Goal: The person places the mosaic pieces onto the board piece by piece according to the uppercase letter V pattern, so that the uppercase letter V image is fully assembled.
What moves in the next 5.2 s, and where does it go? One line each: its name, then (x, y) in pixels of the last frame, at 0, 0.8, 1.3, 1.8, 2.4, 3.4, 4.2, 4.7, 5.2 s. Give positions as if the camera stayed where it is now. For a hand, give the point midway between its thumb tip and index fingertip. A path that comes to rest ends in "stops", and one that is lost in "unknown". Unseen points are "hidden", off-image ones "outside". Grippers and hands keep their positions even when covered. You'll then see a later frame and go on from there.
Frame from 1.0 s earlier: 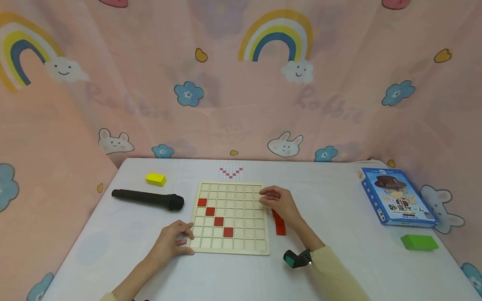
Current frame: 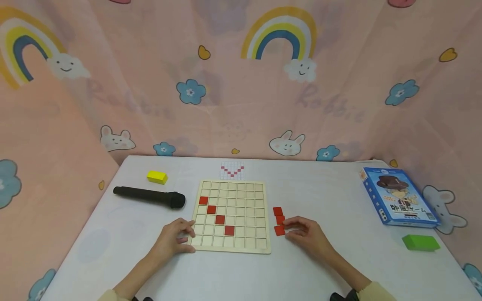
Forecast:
red square mosaic tile: (279, 231) (276, 234) (277, 230) (270, 225) (260, 217) (248, 219) (243, 220) stops
right hand: (290, 229) (287, 233) (288, 229) (280, 224) (271, 216) (257, 218) (254, 219) (252, 219) (283, 219)

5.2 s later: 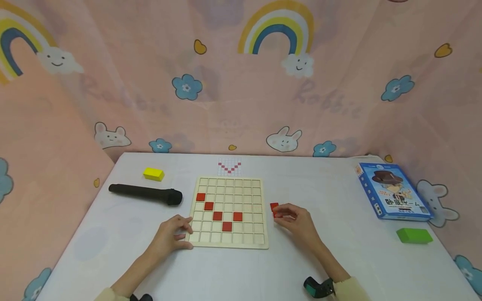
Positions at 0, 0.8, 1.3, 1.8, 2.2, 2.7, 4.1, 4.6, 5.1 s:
red square mosaic tile: (277, 215) (276, 218) (276, 217) (277, 213) (274, 209) (265, 207) (250, 207) stops
right hand: (280, 215) (287, 217) (286, 216) (287, 212) (283, 208) (275, 205) (260, 206) (258, 205) (275, 204)

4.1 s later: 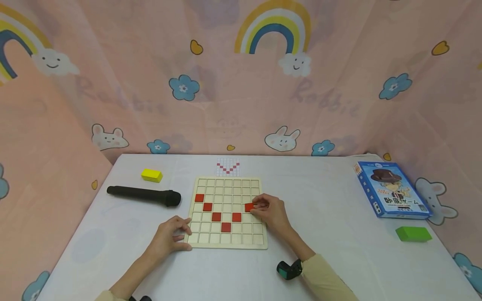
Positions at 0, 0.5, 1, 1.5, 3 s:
red square mosaic tile: (274, 206) (274, 206) (274, 206) (274, 206) (263, 197)
right hand: (259, 206) (257, 205) (274, 204) (284, 206) (273, 196)

